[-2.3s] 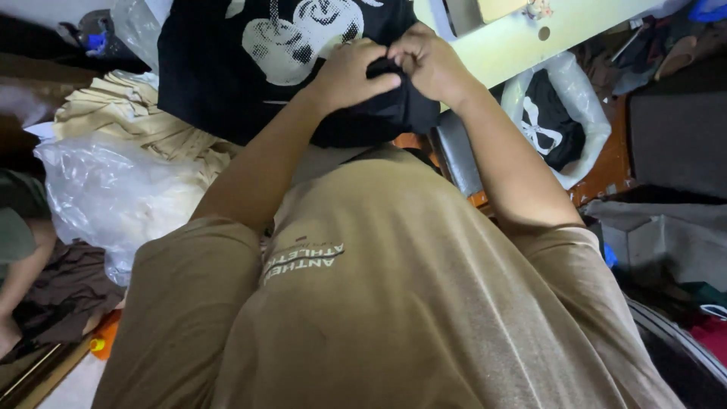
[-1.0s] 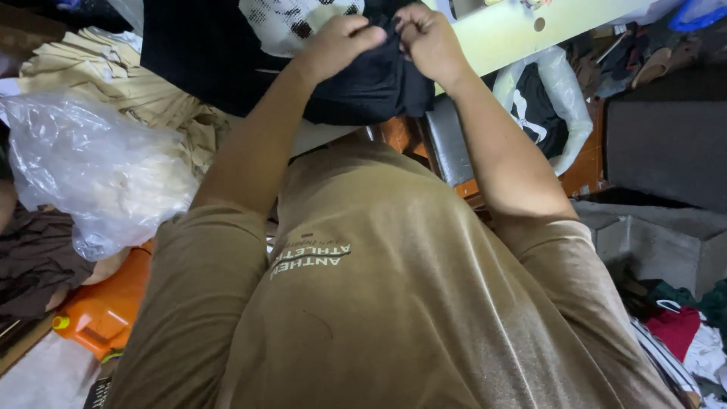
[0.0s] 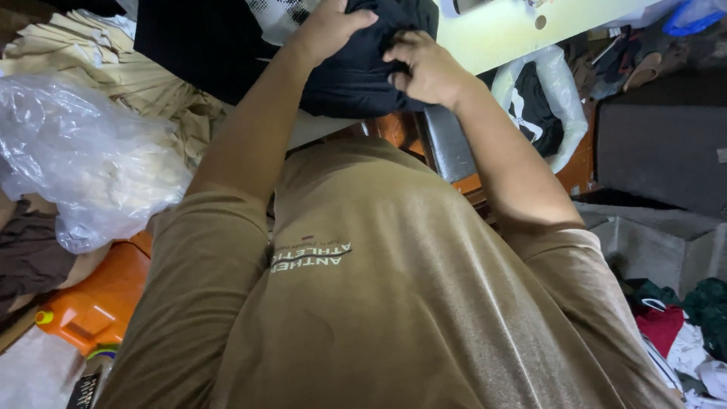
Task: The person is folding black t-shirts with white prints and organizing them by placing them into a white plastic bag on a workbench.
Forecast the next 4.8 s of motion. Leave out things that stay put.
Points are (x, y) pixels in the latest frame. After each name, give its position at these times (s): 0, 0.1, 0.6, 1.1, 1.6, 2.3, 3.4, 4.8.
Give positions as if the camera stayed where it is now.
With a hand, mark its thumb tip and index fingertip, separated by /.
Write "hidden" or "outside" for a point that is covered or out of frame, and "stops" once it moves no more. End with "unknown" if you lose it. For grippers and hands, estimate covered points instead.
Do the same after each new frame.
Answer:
stack of black printed t-shirts: (290, 40) (291, 39) (288, 40) (289, 38) (289, 37) (295, 36) (289, 35) (304, 23)
left hand: (376, 16)/outside (378, 22)/outside (379, 20)/outside (382, 36)/(375, 26) (393, 50)/(379, 39) (385, 41)/(380, 19) (370, 11)/outside outside
right hand: (399, 71)/(385, 57) (395, 67)/(387, 62) (396, 85)/(387, 67) (401, 43)/(396, 45) (412, 42)/(404, 44) (408, 42)/(403, 42) (393, 76)/(381, 68) outside

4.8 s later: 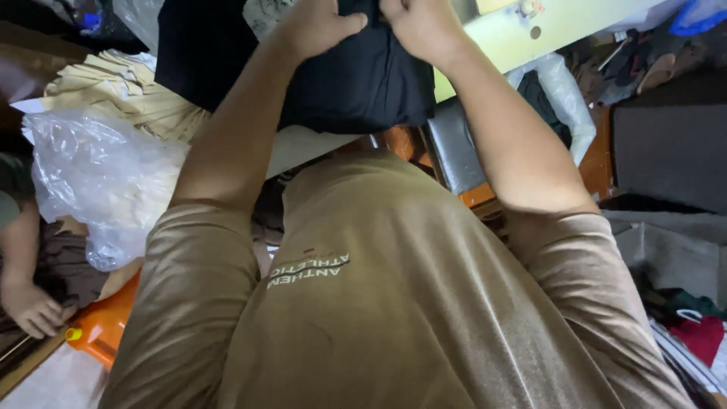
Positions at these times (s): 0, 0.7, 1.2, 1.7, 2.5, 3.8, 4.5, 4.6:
stack of black printed t-shirts: (304, 51) (317, 47) (300, 64) (295, 1) (303, 27) (368, 83) (470, 149) (529, 155)
left hand: (365, 19)/outside outside (228, 49)/(219, 8) (220, 68)/(219, 48) outside (311, 71)/(275, 65) (435, 160)/(408, 135) (509, 161)/(496, 154)
right hand: outside/(399, 12) (370, 21)/outside (387, 47)/(385, 24) (394, 29)/(390, 23) outside (457, 98)/(437, 106) (514, 176)/(498, 183) (549, 194)/(549, 185)

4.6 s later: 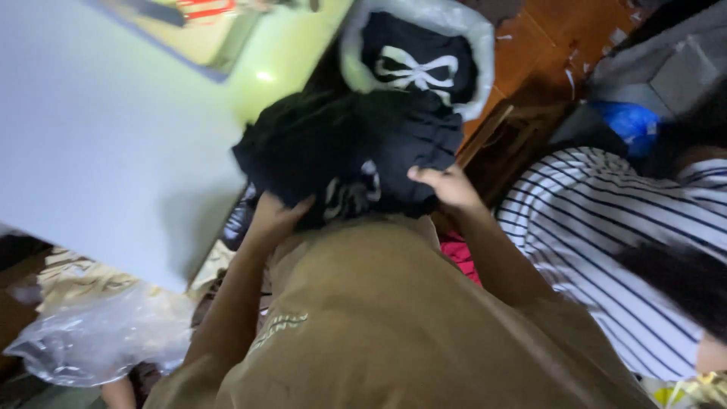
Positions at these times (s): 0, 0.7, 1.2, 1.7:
stack of black printed t-shirts: (350, 157) (427, 52) (410, 52) (379, 77)
white plastic bag: (417, 57) (417, 57) (417, 57) (430, 26)
left hand: (312, 193)/(308, 185) (436, 82)/(429, 54) (464, 68)/(448, 56) (454, 84)/(448, 87)
right hand: (408, 175)/(412, 158) (478, 69)/(481, 73) (480, 58)/(489, 45) (455, 80)/(461, 82)

